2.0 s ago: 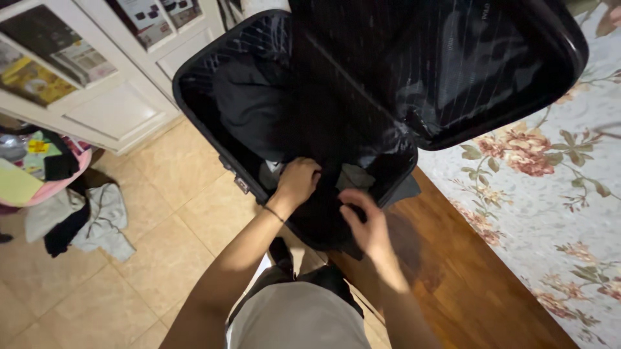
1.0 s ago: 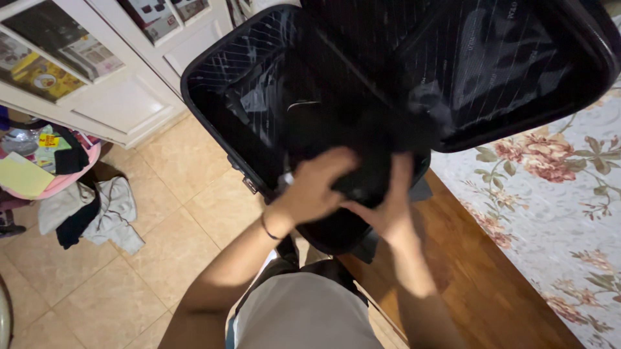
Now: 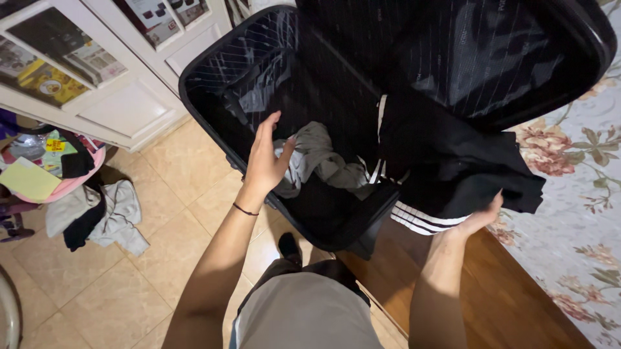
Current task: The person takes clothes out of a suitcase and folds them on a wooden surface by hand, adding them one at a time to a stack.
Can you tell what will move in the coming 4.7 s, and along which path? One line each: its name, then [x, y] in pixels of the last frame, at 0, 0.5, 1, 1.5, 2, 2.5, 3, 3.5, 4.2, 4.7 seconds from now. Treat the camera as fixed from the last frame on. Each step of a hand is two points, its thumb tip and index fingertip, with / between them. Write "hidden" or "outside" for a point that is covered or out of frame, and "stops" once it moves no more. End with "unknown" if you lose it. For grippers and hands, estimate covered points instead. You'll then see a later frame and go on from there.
black garment with white stripes: [451, 167] [425, 169] [398, 172] [408, 164] [315, 122] stops
gray garment: [318, 160] [318, 160] [313, 155] [312, 157] [341, 199] [401, 199] [357, 203] [394, 238] [459, 326] [466, 328]
left hand: [293, 140]/[278, 111] [306, 148]/[287, 114] [308, 181]/[298, 154] [293, 184]/[294, 182] [349, 164]/[352, 162] [354, 215]/[355, 191] [378, 225]/[381, 202] [380, 228]/[380, 214] [447, 304]/[446, 284] [451, 309]/[459, 299]
right hand: [498, 189]/[483, 161] [468, 187]/[455, 165] [447, 187]/[436, 170] [452, 179]/[446, 161] [343, 193]/[353, 161] [444, 191]/[434, 173] [372, 239]/[384, 213] [433, 253]/[417, 241] outside [474, 337]/[494, 339]

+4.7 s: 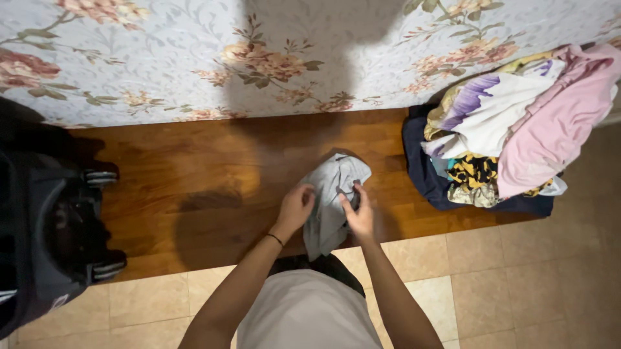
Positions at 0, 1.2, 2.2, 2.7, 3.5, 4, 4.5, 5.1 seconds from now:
gray garment: [332, 199] [378, 198] [483, 146] [497, 127] [496, 121] [493, 119] [499, 111] [499, 111]
left hand: [313, 198]/[313, 186] [398, 182]/[393, 176] [552, 96]/[573, 72] [526, 65]/[515, 65] [549, 90]/[566, 61] [544, 87]/[555, 61] [433, 142]/[432, 129] [398, 195]/[395, 186]
right hand: [340, 199]/[353, 186] [406, 194]/[402, 185] [554, 100]/[564, 80] outside/[616, 85] [537, 88]/[571, 58] [533, 90]/[567, 58] [508, 189]/[498, 194] [401, 204]/[400, 201]

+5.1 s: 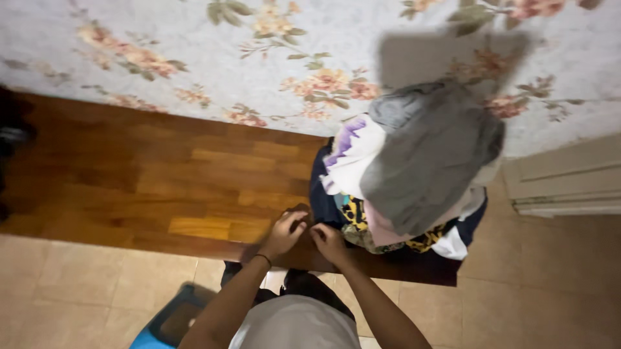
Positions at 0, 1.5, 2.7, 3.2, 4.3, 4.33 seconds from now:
left hand: [304, 224]/[304, 214] [159, 244]/[159, 227] [61, 229]/[60, 209] outside outside outside
right hand: [311, 234]/[312, 231] [171, 256]/[164, 230] [73, 234]/[72, 224] outside outside outside

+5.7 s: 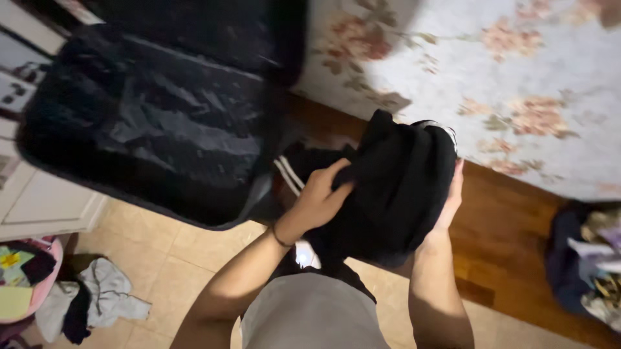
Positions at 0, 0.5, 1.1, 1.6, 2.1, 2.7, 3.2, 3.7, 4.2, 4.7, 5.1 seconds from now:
left hand: [353, 186]/[357, 168] [373, 200]/[368, 176] [375, 212]/[373, 194] [374, 212]/[372, 195] [375, 212]/[372, 195] [375, 211]/[373, 194] [375, 211]/[373, 194] [376, 212]/[374, 194] [372, 212]/[370, 193] [389, 194]/[387, 166] [391, 200]/[392, 176]
right hand: [446, 171]/[431, 145] [406, 207]/[422, 188] [389, 215]/[398, 196] [392, 215]/[400, 196] [392, 216]/[401, 196] [393, 214]/[401, 195] [393, 214]/[402, 195] [394, 214]/[402, 195] [386, 206]/[403, 189] [381, 203]/[398, 190] [387, 201]/[396, 191]

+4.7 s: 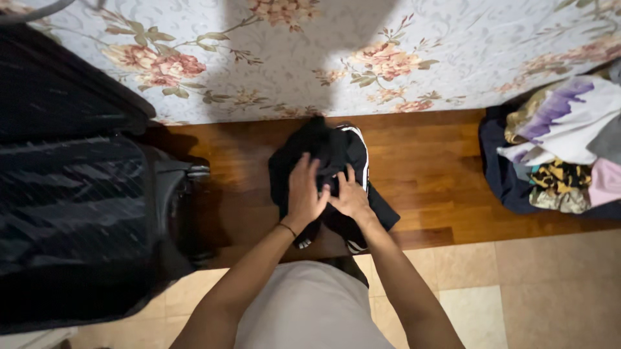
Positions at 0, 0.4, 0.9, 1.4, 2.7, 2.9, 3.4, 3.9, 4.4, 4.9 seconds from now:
black garment with white stripes: [325, 179] [322, 182] [345, 192] [349, 184] [349, 184] [349, 184] [355, 195] [353, 217] [350, 213] [344, 205]
left hand: [325, 188]/[313, 163] [330, 192]/[323, 169] [337, 182]/[328, 161] [327, 178]/[322, 164] [332, 155]/[329, 148] [333, 157]/[330, 151] [334, 160]/[332, 155] stops
right hand: [325, 196]/[336, 177] [330, 192]/[335, 178] [354, 182]/[350, 175] [356, 185]/[353, 177] [353, 161]/[352, 151] [354, 162]/[353, 152] [354, 164]/[353, 154] [354, 166]/[355, 155] [354, 165]/[354, 154] [349, 166]/[349, 156]

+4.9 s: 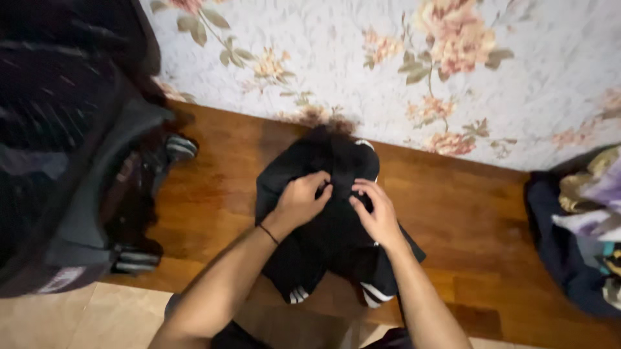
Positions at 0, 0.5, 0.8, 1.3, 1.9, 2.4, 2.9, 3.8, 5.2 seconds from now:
black garment with white stripes: [332, 213] [331, 181] [342, 203] [331, 234] [328, 241] [351, 224] [357, 259] [384, 252] [367, 233]
left hand: [331, 186]/[327, 179] [335, 176]/[330, 163] [355, 208]/[358, 181] [348, 205]/[341, 188] [347, 227]/[347, 175] [321, 173]/[318, 166] [304, 164]/[321, 167] [289, 143]/[292, 137] [287, 140]/[293, 141]
right hand: [353, 198]/[355, 186] [355, 193]/[357, 180] [370, 189]/[372, 186] [359, 208]/[358, 183] [376, 202]/[379, 178] [390, 188]/[381, 172] [397, 187]/[393, 182] [419, 184]/[434, 163] [496, 172]/[506, 166]

